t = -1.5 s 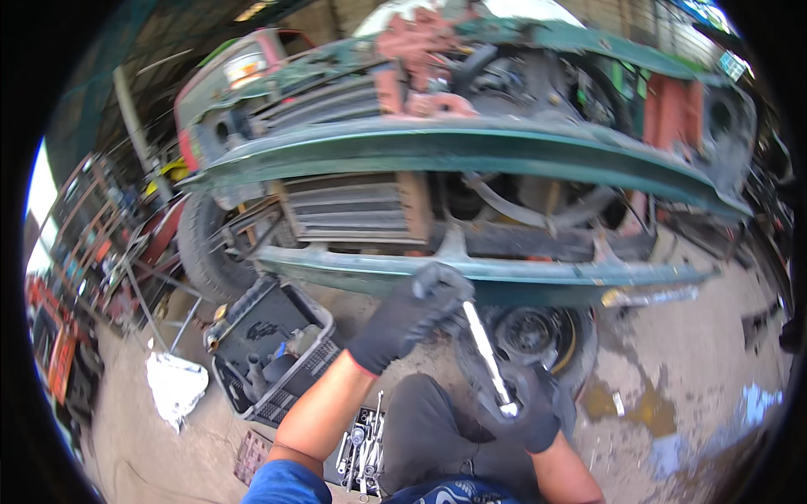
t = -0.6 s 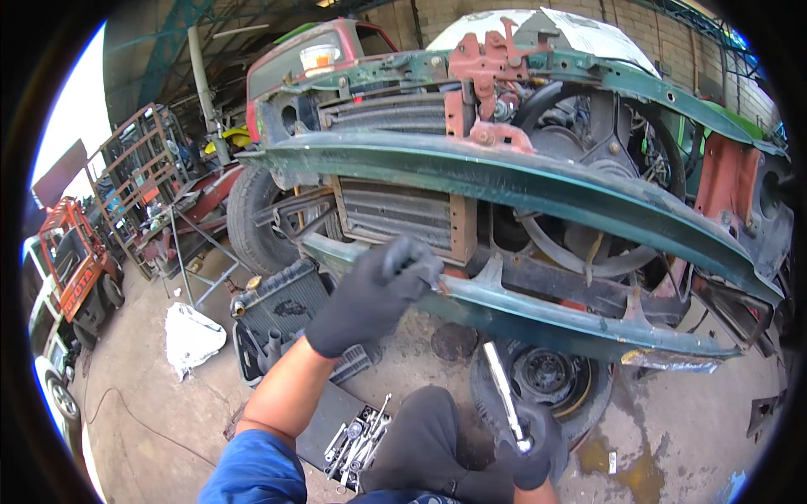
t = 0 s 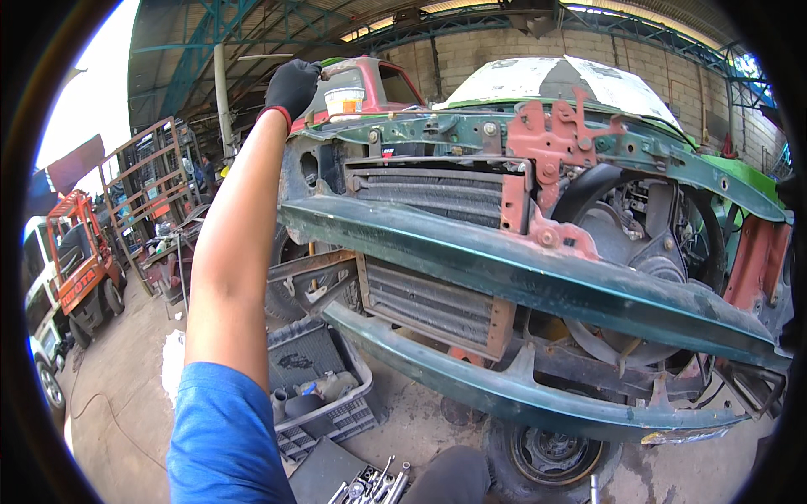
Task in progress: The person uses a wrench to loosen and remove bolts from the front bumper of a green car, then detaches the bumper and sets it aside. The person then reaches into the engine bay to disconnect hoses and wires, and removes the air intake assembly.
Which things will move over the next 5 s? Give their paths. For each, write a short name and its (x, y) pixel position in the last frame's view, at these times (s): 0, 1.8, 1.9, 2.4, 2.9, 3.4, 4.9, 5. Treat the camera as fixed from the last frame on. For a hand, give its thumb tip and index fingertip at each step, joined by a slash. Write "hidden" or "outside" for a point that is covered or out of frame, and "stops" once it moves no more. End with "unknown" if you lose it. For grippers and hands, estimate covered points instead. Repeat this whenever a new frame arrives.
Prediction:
chrome ratchet wrench: hidden hidden hidden outside (651, 483) (653, 445) (629, 460) (626, 459)
chrome socket extension bar: (594, 489) hidden hidden hidden (698, 435) (661, 409) (667, 398) (666, 399)
left hand: (316, 70)/(312, 73) (622, 129)/(612, 91) (650, 156)/(640, 107) (598, 430)/(604, 397) (595, 421)/(593, 396) (593, 393)/(576, 396) (617, 473)/(605, 470) (618, 469)/(607, 465)

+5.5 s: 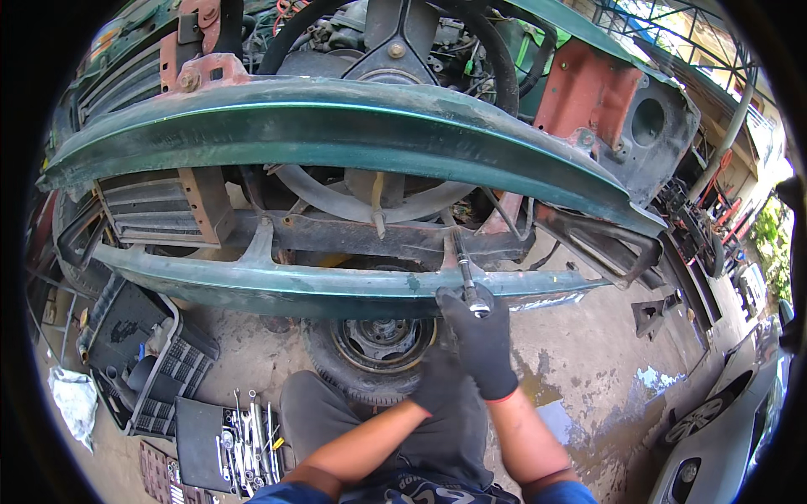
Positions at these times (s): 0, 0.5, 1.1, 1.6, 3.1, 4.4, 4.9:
chrome ratchet wrench: (472, 315) (444, 310) (463, 302) (422, 345) (456, 294) (436, 351) (469, 308)
chrome socket extension bar: (463, 263) (452, 261) hidden hidden hidden (463, 283) (462, 279)
left hand: (473, 355)/(474, 342) (406, 322)/(414, 298) (483, 239)/(459, 231) (479, 230)/(450, 221) (473, 227)/(455, 222) (445, 274)/(470, 254) (444, 281)/(472, 252)
right hand: (445, 297)/(447, 300) (442, 314)/(454, 292) (448, 303)/(452, 294) (443, 291)/(439, 290) (449, 298)/(467, 281) (465, 303)/(459, 285) (467, 305)/(467, 289)

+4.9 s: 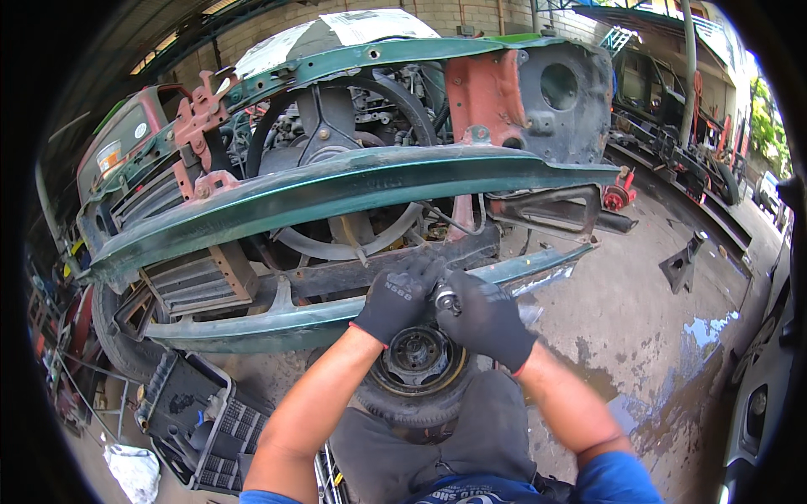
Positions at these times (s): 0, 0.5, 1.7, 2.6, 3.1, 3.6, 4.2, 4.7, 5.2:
chrome ratchet wrench: (448, 302) (448, 303) (455, 298) (439, 306) (410, 340) (452, 299) (471, 304) (548, 445) hidden
chrome socket extension bar: (440, 282) (437, 267) (437, 270) (416, 272) (422, 272) (422, 267) (435, 267) (426, 263) (452, 263)
left hand: (432, 290)/(445, 259) (430, 268)/(426, 246) (451, 256)/(423, 239) (412, 244)/(415, 235) (411, 243)/(413, 237) (416, 253)/(418, 237) (417, 251)/(419, 239) (413, 245)/(419, 230) (423, 249)/(423, 233)
right hand: (444, 300)/(442, 288) (458, 310)/(451, 276) (435, 298)/(437, 284) (445, 306)/(443, 281) (443, 290)/(437, 281) (455, 298)/(453, 276) (478, 305)/(470, 272) (548, 457)/(553, 458) (478, 300)/(470, 303)

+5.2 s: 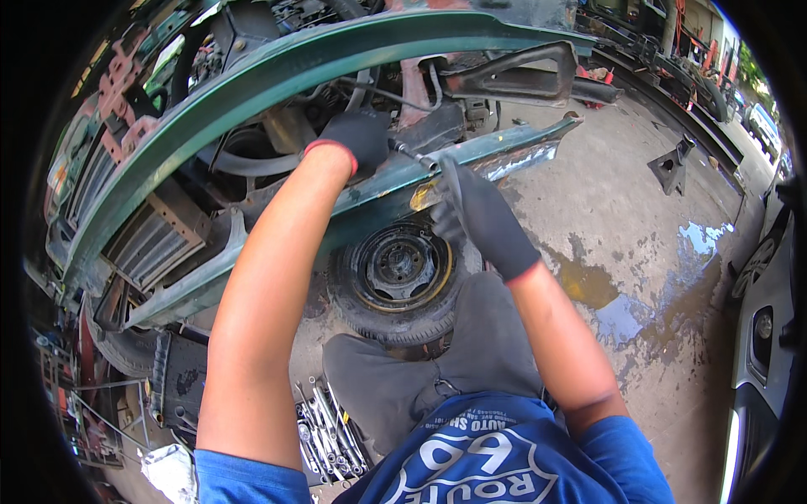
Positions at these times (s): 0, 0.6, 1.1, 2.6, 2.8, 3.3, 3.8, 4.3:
left hand: (379, 144)/(379, 129) (381, 138)/(385, 133) (403, 127)/(407, 118) (419, 125)/(410, 125) (421, 117)/(411, 121) (423, 108)/(411, 121) (426, 109)/(411, 118) (421, 111)/(400, 127)
right hand: (448, 187)/(440, 193) (408, 155)/(415, 169) (413, 161)/(414, 153) (395, 164)/(393, 178) (391, 164)/(396, 173) (394, 167)/(395, 177) (379, 181)/(385, 177) (402, 157)/(412, 157)

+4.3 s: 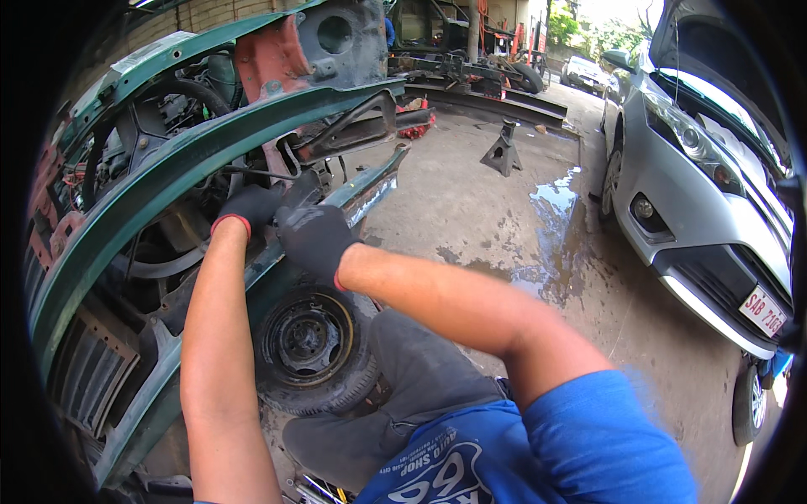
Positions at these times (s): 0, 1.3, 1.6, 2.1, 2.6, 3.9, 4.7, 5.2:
left hand: (284, 186)/(268, 208) (285, 184)/(281, 202) (288, 184)/(279, 207) (288, 190)/(283, 199) (287, 187)/(280, 198) (285, 190)/(282, 201) (292, 191)/(288, 196) (290, 188)/(285, 195)
right hand: (281, 227)/(289, 225) (277, 236)/(276, 235) (282, 237)/(285, 237) (277, 239)/(273, 244) (275, 233)/(275, 245) (270, 242)/(272, 248) (291, 216)/(288, 212) (288, 216)/(296, 221)

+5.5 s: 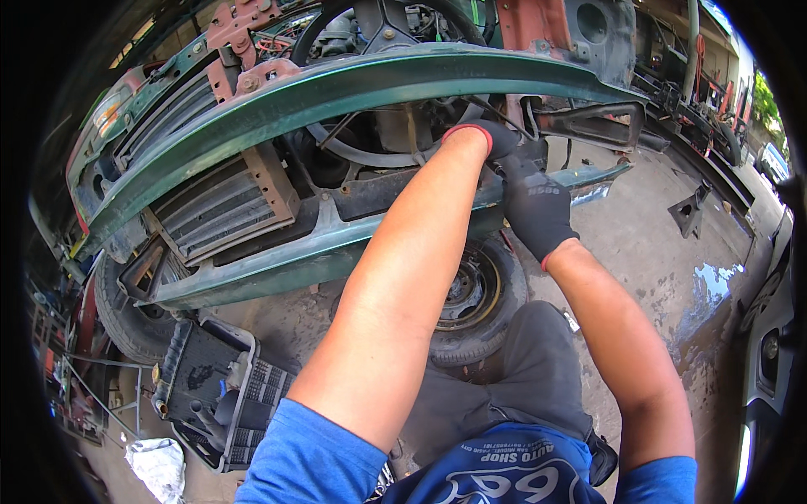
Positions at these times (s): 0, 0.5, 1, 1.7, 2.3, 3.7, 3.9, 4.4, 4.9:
chrome socket extension bar: hidden hidden hidden hidden (481, 167) (485, 167) (485, 161) (504, 162) (591, 314)
left hand: (517, 145)/(505, 144) (521, 143)/(508, 157) (511, 149)/(505, 161) (509, 147)/(505, 154) (464, 147)/(459, 145) (459, 165)/(452, 158) (472, 163)/(466, 153) (472, 166)/(471, 154) (472, 171)/(473, 157)
right hand: (510, 180)/(511, 169) (504, 174)/(504, 172) (500, 176)/(500, 179) (499, 173)/(500, 164) (485, 178)/(485, 184) (492, 184)/(493, 184) (499, 173)/(503, 171) (524, 172)/(523, 162) (594, 333)/(589, 332)

